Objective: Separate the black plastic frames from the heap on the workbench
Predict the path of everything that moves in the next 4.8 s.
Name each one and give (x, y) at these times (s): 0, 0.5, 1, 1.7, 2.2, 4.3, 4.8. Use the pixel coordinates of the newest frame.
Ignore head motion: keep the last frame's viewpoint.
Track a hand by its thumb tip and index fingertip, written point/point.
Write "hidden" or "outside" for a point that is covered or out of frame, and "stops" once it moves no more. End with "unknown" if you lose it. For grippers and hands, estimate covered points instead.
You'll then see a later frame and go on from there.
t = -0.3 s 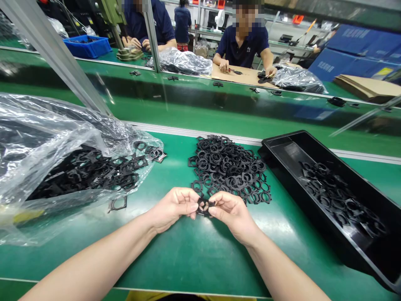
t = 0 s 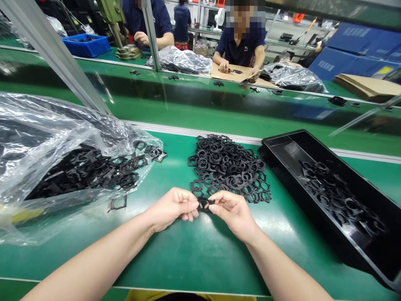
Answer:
black plastic frame: (204, 205) (204, 204) (203, 204) (205, 205) (202, 207) (290, 153) (290, 153)
left hand: (203, 204)/(197, 212) (203, 207)/(196, 212) (207, 206)/(196, 212) (206, 206)/(204, 204) (202, 200)/(200, 206) unknown

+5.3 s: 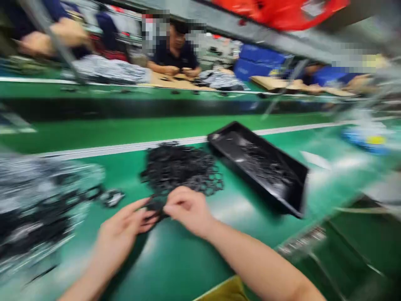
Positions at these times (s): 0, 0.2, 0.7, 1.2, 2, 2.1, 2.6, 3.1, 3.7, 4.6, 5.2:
black plastic frame: (157, 207) (153, 211) (153, 216) (153, 216) (154, 215) (153, 216) (151, 217) (152, 219) (150, 214) (151, 217) (146, 216)
right hand: (158, 213)/(163, 216) (158, 212)/(162, 206) (157, 215)/(159, 217) (159, 216)/(154, 217) (160, 218)/(154, 218) (159, 217)/(155, 217) (161, 214)/(156, 217) (158, 214)/(157, 215) (159, 217)/(155, 211) (160, 217)/(153, 219) (159, 219)/(153, 219)

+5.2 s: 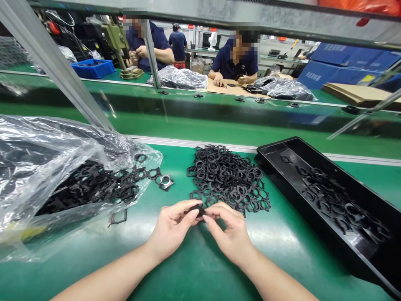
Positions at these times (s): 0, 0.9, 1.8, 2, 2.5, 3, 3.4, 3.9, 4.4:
left hand: (201, 211)/(202, 203) (198, 217)/(206, 209) (201, 210)/(200, 209) (201, 211)/(199, 212) (201, 210)/(203, 210) (203, 212)/(203, 216) (202, 210)/(200, 212) (201, 217)/(205, 217) (201, 214)/(203, 215)

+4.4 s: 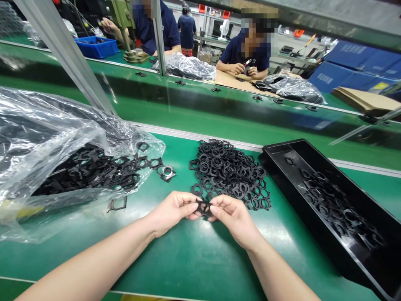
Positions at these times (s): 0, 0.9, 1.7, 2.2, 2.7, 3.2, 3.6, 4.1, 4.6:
left hand: (204, 207)/(205, 209) (204, 203)/(205, 204) (204, 204)/(199, 212) (203, 207)/(202, 211) (203, 201)/(201, 203) (203, 200)/(200, 202) (203, 203)/(203, 202) (200, 211)/(211, 206) (204, 203)/(204, 201)

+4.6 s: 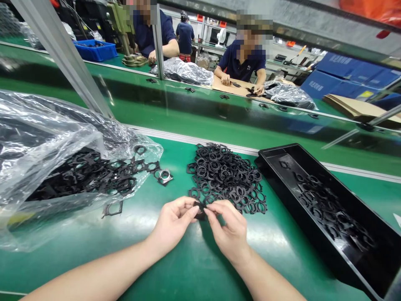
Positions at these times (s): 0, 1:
left hand: (201, 207)/(201, 206) (198, 213)/(202, 214)

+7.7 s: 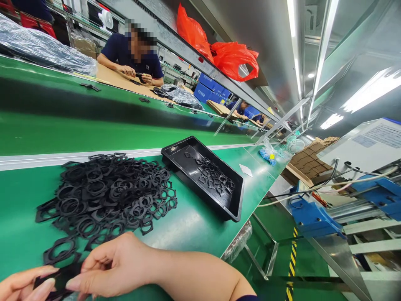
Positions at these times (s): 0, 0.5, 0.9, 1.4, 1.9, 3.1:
black plastic frame: (61, 280) (177, 179) hidden hidden hidden hidden
black frame with shiny rim: hidden hidden outside outside outside (22, 293)
black plastic ring piece: hidden hidden hidden (95, 240) (103, 242) (72, 260)
right hand: outside/(79, 296) (178, 182)/(167, 185) (120, 214)/(112, 224) (90, 249)/(90, 235) (95, 241)/(94, 246) (71, 264)/(74, 267)

